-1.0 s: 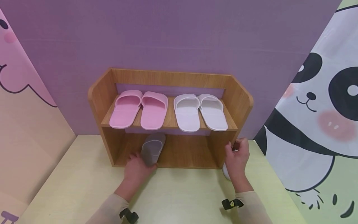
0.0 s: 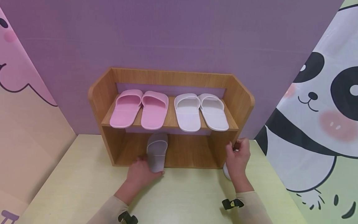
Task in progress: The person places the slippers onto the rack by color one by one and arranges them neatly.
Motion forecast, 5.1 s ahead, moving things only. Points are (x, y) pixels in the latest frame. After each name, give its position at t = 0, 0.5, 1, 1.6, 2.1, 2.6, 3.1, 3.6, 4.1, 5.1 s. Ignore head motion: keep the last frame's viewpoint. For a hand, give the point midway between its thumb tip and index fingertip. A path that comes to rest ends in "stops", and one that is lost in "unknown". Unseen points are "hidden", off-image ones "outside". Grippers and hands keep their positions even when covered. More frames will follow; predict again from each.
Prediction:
light gray slipper: (226, 170) (226, 170) (226, 170) (226, 170) (226, 170) (226, 170) (226, 170) (226, 170) (226, 170) (231, 161)
left hand: (162, 164) (162, 162) (151, 158) (115, 149) (114, 138) (117, 135) stops
right hand: (237, 140) (237, 140) (238, 140) (238, 140) (237, 140) (238, 141) (238, 140) (236, 143) (235, 161) (232, 163)

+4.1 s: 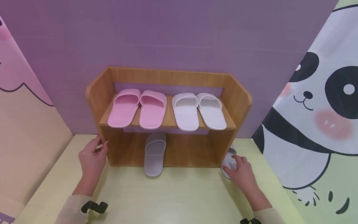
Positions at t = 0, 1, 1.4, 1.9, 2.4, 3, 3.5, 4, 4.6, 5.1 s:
light gray slipper: (229, 162) (229, 160) (230, 159) (234, 154) (240, 146) (244, 141) (249, 135) (257, 130) stops
right hand: (233, 160) (229, 162) (230, 162) (235, 159) (240, 154) (242, 151) (246, 149) (252, 147) stops

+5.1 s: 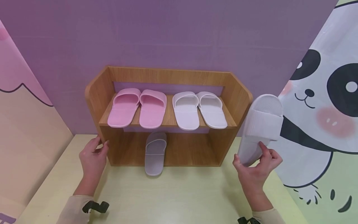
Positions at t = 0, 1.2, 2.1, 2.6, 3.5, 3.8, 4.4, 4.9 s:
light gray slipper: (261, 129) (219, 135) (184, 151) (176, 157) (174, 156) (175, 154) (178, 150) (179, 149)
right hand: (253, 148) (223, 155) (202, 168) (194, 173) (191, 171) (191, 168) (189, 162) (188, 158)

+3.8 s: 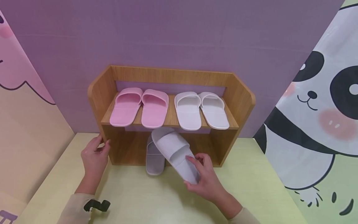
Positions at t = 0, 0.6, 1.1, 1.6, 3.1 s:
right hand: (192, 168) (190, 162) (189, 158) (186, 157) (182, 159)

